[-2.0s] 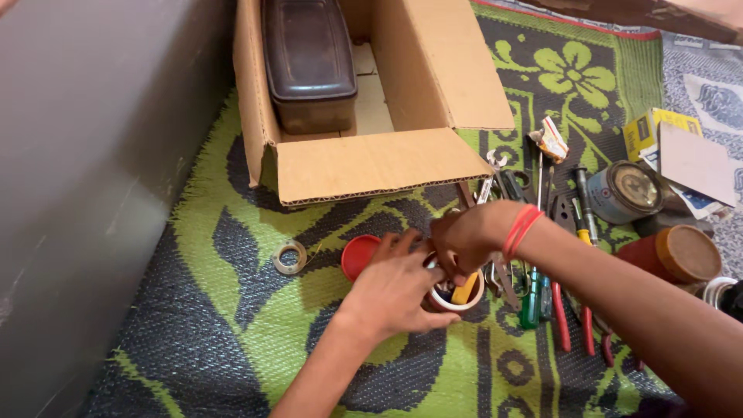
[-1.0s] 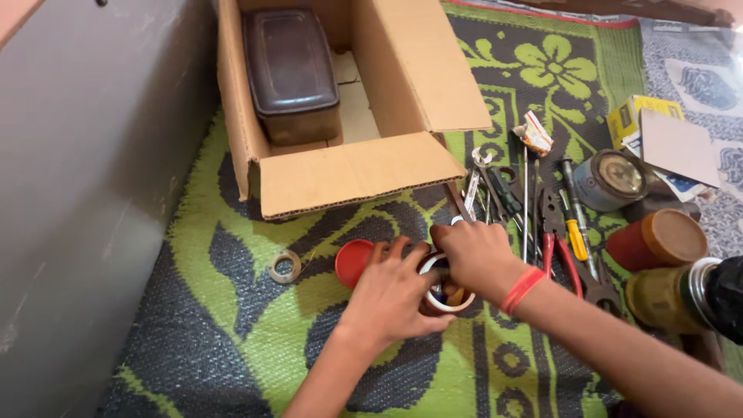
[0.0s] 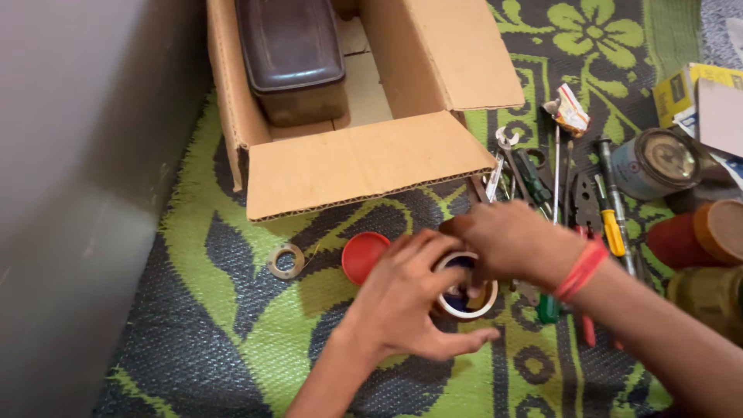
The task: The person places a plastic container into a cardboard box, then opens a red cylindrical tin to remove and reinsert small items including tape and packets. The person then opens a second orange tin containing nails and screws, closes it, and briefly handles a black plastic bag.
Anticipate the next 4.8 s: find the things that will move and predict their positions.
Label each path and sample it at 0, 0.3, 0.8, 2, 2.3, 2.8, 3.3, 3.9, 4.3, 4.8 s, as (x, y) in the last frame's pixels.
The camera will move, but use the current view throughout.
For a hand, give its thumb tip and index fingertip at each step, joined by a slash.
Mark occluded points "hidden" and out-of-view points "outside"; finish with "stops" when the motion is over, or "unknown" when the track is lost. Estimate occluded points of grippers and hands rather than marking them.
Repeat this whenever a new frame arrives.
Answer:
red tin with white rim: (462, 290) (457, 293) (457, 293) (466, 288) (462, 288) (467, 283) (464, 286) (464, 287) (442, 282) (435, 288)
red tin lid: (366, 258) (366, 258) (366, 258) (366, 258) (366, 258) (366, 258) (366, 258) (389, 251) (472, 259) (450, 272)
small clear tape roll: (286, 261) (286, 261) (306, 250) (466, 299) (467, 296) (466, 295) (466, 296) (461, 291) (438, 287) hidden
left hand: (485, 328)/(469, 278) (306, 258)/(289, 208) (318, 272)/(310, 245) (461, 291)/(455, 256) (460, 286)/(448, 254) (475, 285)/(452, 245) (476, 274)/(456, 250) (391, 287)/(392, 221) (484, 314)/(468, 218) (449, 316)/(432, 227)
right hand: (474, 288)/(454, 241) (423, 231)/(423, 214) (386, 247)/(385, 206) (473, 288)/(482, 257) (474, 285)/(482, 255) (500, 263)/(497, 255) (468, 275)/(470, 262) (456, 344)/(476, 248) (427, 325)/(453, 249) (425, 306)/(455, 251)

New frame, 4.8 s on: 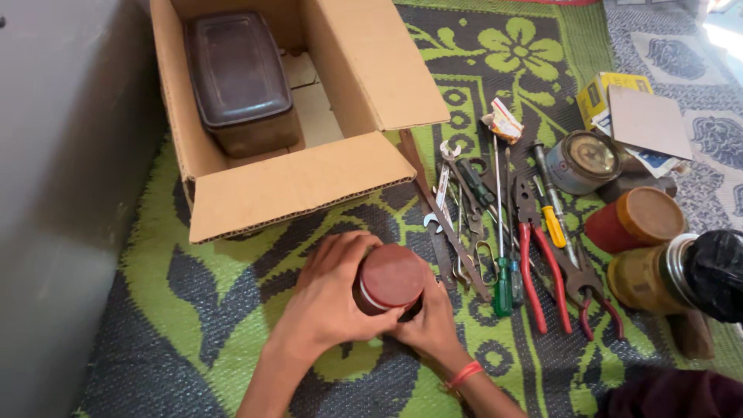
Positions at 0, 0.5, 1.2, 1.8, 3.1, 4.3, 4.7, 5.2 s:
red tin with white rim: (387, 293) (394, 293) (391, 310) (401, 287) (392, 283) (370, 269) (330, 247) (270, 247)
red tin lid: (394, 275) (395, 278) (374, 261) (369, 246) (366, 244) (339, 234) (325, 235) (267, 239)
left hand: (393, 316)/(371, 235) (419, 297)/(391, 241) (384, 272)/(395, 236) (387, 256)/(389, 220) (399, 242)/(380, 224) (372, 243)/(351, 224) (356, 246)/(327, 211) (299, 246)/(250, 216)
right hand: (378, 311)/(402, 255) (384, 315)/(405, 255) (408, 300)/(386, 255) (455, 266)/(392, 267) (432, 247)/(391, 232) (401, 240)/(375, 232) (399, 243)/(377, 247) (417, 255)/(409, 242)

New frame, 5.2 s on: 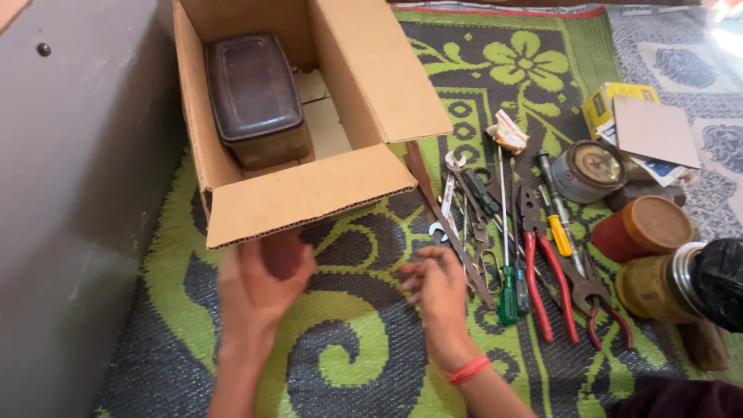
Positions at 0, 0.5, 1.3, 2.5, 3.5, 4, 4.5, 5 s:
red tin with white rim: (284, 259) (243, 281) stops
red tin lid: (282, 251) (231, 270) stops
red-orange tin of metal hardware: (629, 232) (635, 239) (522, 230) (374, 296) (374, 300) (376, 300) (373, 297) (373, 278)
orange tin lid: (658, 224) (611, 220) (548, 216) (373, 282) (374, 285) (377, 273) (369, 270) (316, 283)
left hand: (313, 257)/(266, 230) (363, 282)/(343, 274) (427, 301)/(407, 245) (400, 303)/(365, 246) (403, 300)/(355, 248) (405, 301)/(341, 238) (403, 283)/(345, 245) (282, 258)/(301, 272)
right hand: (426, 265)/(418, 252) (611, 218)/(652, 171) (538, 264)/(543, 180) (368, 294)/(381, 261) (365, 306)/(381, 266) (360, 302)/(380, 265) (359, 302)/(383, 267) (346, 305)/(388, 263)

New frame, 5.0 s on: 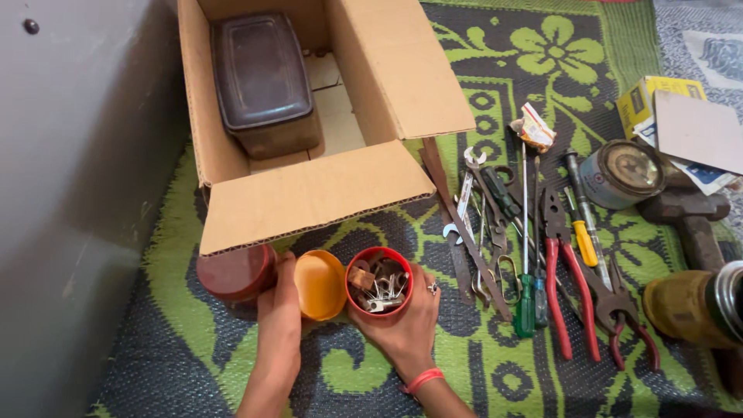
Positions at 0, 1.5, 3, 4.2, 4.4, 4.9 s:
red-orange tin of metal hardware: (378, 283) (388, 297) (392, 289) (390, 286) (391, 286) (395, 290)
orange tin lid: (318, 284) (326, 282) (332, 285) (332, 285) (322, 268) (382, 271)
left hand: (284, 256)/(304, 270) (303, 261)/(302, 265) (366, 274)/(349, 255) (334, 326)/(342, 245) (343, 303)/(334, 227) (413, 302)/(352, 244)
right hand: (350, 307)/(395, 265) (354, 312)/(401, 261) (366, 305)/(404, 263) (355, 301)/(398, 260) (356, 300)/(401, 260) (385, 291)/(403, 259)

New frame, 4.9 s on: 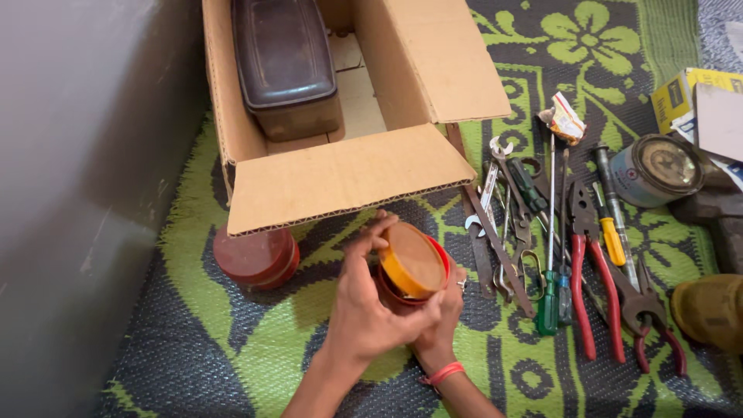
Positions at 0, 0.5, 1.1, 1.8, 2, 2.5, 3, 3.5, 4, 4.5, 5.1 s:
left hand: (440, 294)/(380, 230) (436, 303)/(394, 225) (440, 293)/(403, 233) (436, 297)/(421, 224) (446, 279)/(393, 213) (444, 283)/(400, 215) (437, 286)/(403, 220) (425, 303)/(412, 230) (427, 300)/(409, 228) (428, 296)/(416, 234) (430, 295)/(401, 223)
right hand: (405, 281)/(424, 250) (406, 282)/(423, 254) (394, 288)/(420, 252) (401, 307)/(404, 261) (400, 294)/(412, 256) (396, 300)/(407, 264) (396, 307)/(405, 269) (396, 312)/(405, 264) (398, 307)/(407, 266) (397, 308)/(407, 256) (392, 305)/(405, 258)

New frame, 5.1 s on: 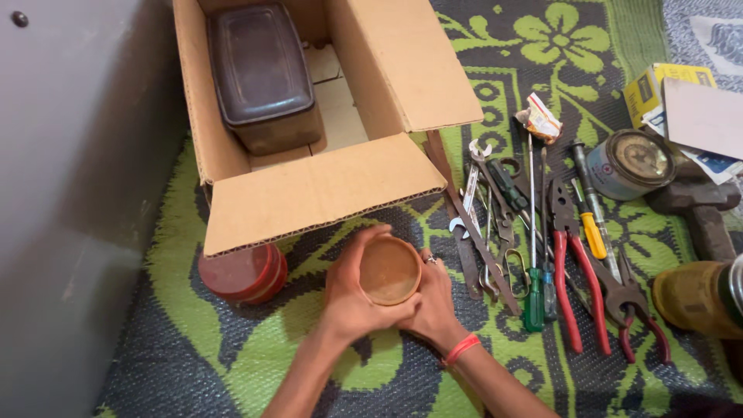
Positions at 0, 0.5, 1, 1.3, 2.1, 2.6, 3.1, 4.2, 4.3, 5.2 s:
red-orange tin of metal hardware: (389, 283) (387, 282) (387, 287) (392, 285) (397, 278) (403, 275) (316, 261) (321, 240) (324, 237) (307, 251)
orange tin lid: (389, 271) (388, 271) (387, 275) (392, 273) (398, 266) (402, 265) (314, 249) (318, 232) (321, 229) (305, 240)
black plastic bag: hidden hidden hidden hidden hidden hidden hidden outside outside (437, 291)
left hand: (413, 298)/(381, 228) (415, 291)/(387, 236) (428, 285)/(376, 229) (426, 284)/(373, 239) (425, 291)/(389, 228) (431, 291)/(391, 216) (445, 266)/(431, 236) (353, 238)/(339, 219) (354, 237)/(341, 217) (432, 314)/(425, 264)
right hand: (379, 310)/(389, 261) (381, 302)/(391, 254) (379, 302)/(393, 256) (387, 300)/(392, 266) (384, 307)/(400, 258) (387, 308)/(399, 252) (356, 314)/(371, 258) outside outside (462, 264)/(447, 271)

